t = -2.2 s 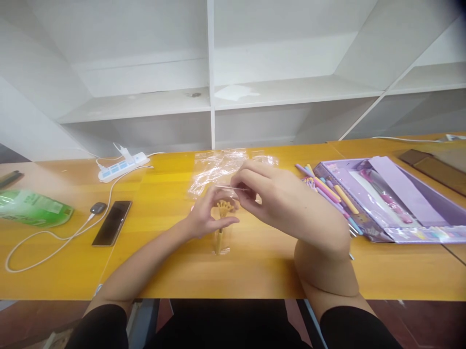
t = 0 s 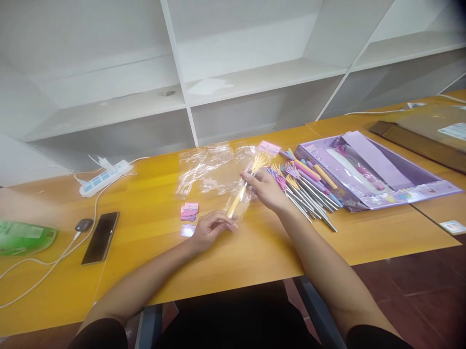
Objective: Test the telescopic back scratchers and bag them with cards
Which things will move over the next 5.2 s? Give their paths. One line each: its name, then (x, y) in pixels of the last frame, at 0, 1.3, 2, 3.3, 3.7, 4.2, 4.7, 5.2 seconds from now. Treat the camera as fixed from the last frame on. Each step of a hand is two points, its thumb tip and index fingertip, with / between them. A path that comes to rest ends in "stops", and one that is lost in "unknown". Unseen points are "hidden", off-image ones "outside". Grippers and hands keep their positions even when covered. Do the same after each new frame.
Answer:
yellow back scratcher in clear bag with card: (248, 182) (209, 179) (209, 174) (348, 167) (338, 165) (338, 165) (338, 165) hidden
left hand: (228, 227)/(231, 224) (221, 209)/(217, 213) (218, 209)/(216, 212) (242, 240)/(249, 246) stops
right hand: (241, 173)/(247, 183) (221, 208)/(226, 210) (215, 210)/(222, 210) (357, 173)/(367, 172) (348, 178)/(353, 177) (333, 171)/(332, 174) (300, 179)/(304, 180) (325, 155)/(327, 155)

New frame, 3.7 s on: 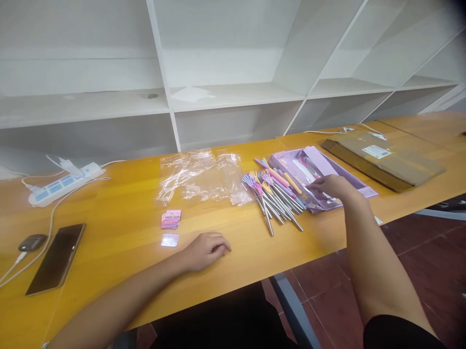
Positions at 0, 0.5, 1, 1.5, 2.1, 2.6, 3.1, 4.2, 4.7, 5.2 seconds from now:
purple claw back scratcher with telescopic metal shaft: hidden hidden hidden hidden hidden (235, 137) (181, 189) (247, 144) (248, 149) (233, 155)
purple handle grip: hidden hidden hidden hidden hidden (229, 140) (159, 196) (118, 184) (138, 195) (146, 197)
left hand: (223, 247)/(231, 253) (223, 247)/(230, 254) (223, 248)/(230, 255) (224, 248)/(231, 255) (223, 250)/(230, 257) (204, 208)/(209, 203) (170, 198)/(174, 188) (133, 188)/(137, 183) (138, 200)/(151, 192) (160, 197)/(163, 181)
right hand: (309, 185)/(313, 184) (299, 180)/(298, 182) (274, 186)/(277, 187) (292, 165)/(293, 165) (255, 163)/(261, 160) (232, 148)/(237, 152) (179, 193)/(182, 190) (264, 108)/(223, 154) (267, 111)/(233, 152) (213, 144)/(211, 159)

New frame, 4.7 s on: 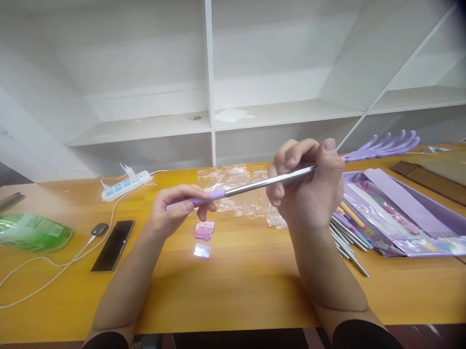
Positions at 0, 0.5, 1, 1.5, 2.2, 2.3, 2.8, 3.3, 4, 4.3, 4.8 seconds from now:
purple claw back scratcher with telescopic metal shaft: (313, 170) (291, 174) (281, 180) (238, 172) (220, 174) (219, 175) (221, 180) (216, 184) (223, 181) (218, 170) (213, 178)
purple handle grip: (197, 201) (198, 204) (199, 213) (183, 198) (163, 194) (168, 193) (181, 195) (180, 197) (201, 202) (189, 179) (185, 185)
left hand: (196, 206)/(208, 200) (209, 206)/(213, 191) (207, 217)/(216, 205) (194, 200)/(198, 191) (135, 185)/(152, 166) (143, 185)/(160, 167) (164, 187)/(178, 175) (164, 187)/(177, 177) (203, 198)/(201, 188) (199, 188)/(200, 176) (198, 185)/(198, 182)
right hand: (341, 135)/(293, 171) (268, 162)/(265, 176) (263, 171)/(270, 184) (284, 134)/(273, 145) (272, 144)/(248, 150) (270, 145)/(247, 150) (256, 154)/(236, 157) (249, 159)/(230, 161) (232, 169)/(234, 167) (235, 161)/(239, 161) (227, 178)/(222, 178)

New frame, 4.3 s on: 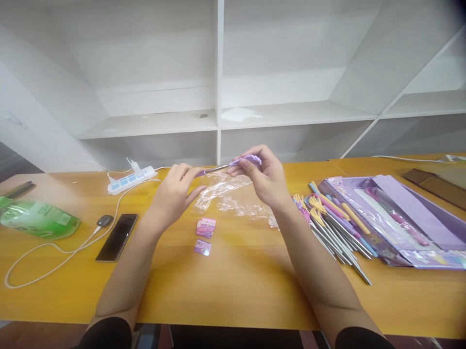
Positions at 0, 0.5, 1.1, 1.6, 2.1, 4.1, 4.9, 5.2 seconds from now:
purple claw back scratcher with telescopic metal shaft: (222, 168) (218, 175) (215, 165) (220, 155) (239, 151) (232, 155) (218, 162) (214, 167)
purple handle grip: (193, 175) (189, 182) (162, 171) (146, 166) (130, 165) (133, 174) (145, 176) (155, 179)
left hand: (203, 186)/(204, 173) (202, 182)/(202, 179) (176, 170)/(176, 169) (157, 165)/(158, 163) (139, 163)/(139, 163) (113, 168)/(125, 167) (130, 173)/(141, 171) (144, 176)/(153, 176)
right hand: (240, 160)/(245, 160) (231, 177)/(226, 176) (253, 161)/(249, 168) (290, 145)/(290, 154) (334, 129)/(348, 143) (324, 138)/(323, 136) (287, 147)/(280, 146) (269, 155)/(260, 154)

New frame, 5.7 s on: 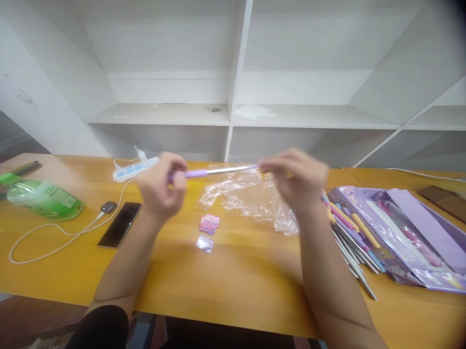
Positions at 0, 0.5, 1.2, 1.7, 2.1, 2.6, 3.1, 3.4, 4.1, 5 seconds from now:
purple claw back scratcher with telescopic metal shaft: (230, 170) (226, 172) (226, 169) (223, 172) (222, 172) (226, 158) (235, 146) (234, 148) (262, 144) (262, 148)
purple handle grip: (189, 174) (191, 176) (190, 171) (190, 173) (191, 173) (169, 160) (144, 150) (145, 152) (122, 145) (106, 148)
left hand: (176, 173)/(184, 171) (183, 176)/(191, 176) (202, 174)/(199, 169) (209, 175)/(210, 173) (209, 173)/(205, 172) (187, 161)/(185, 159) (155, 149)/(154, 147) (158, 152)/(158, 149) (136, 153)/(129, 144) (130, 157)/(112, 147)
right hand: (270, 162)/(259, 165) (257, 168)/(246, 171) (254, 168)/(246, 169) (241, 174)/(236, 172) (247, 171)/(239, 173) (271, 156)/(272, 161) (319, 142)/(323, 147) (313, 146)/(309, 143) (391, 149)/(400, 143) (398, 147)/(409, 139)

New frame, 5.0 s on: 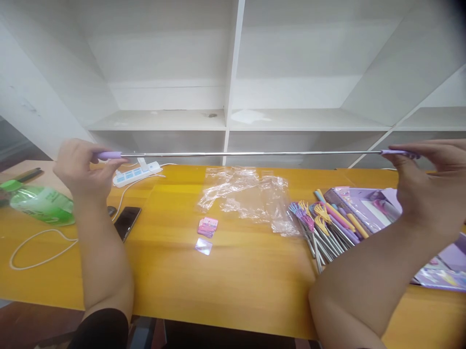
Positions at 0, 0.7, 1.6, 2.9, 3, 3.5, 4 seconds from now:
purple claw back scratcher with telescopic metal shaft: (255, 153) (249, 152) (227, 154) (224, 174) stops
purple handle grip: (107, 155) (124, 154) (153, 158) (199, 176) (200, 176) (199, 175) (184, 173)
left hand: (130, 163)/(113, 154) (138, 160)/(132, 153) (163, 158)/(163, 154) (208, 175)/(211, 174) (210, 176)/(212, 176) (208, 175)/(209, 174) (208, 177)/(210, 170)
right hand: (385, 150)/(394, 142) (369, 150)/(369, 147) (295, 151)/(290, 154) (256, 170)/(245, 174) (254, 172)/(244, 177) (256, 171)/(246, 176) (245, 175)/(241, 178)

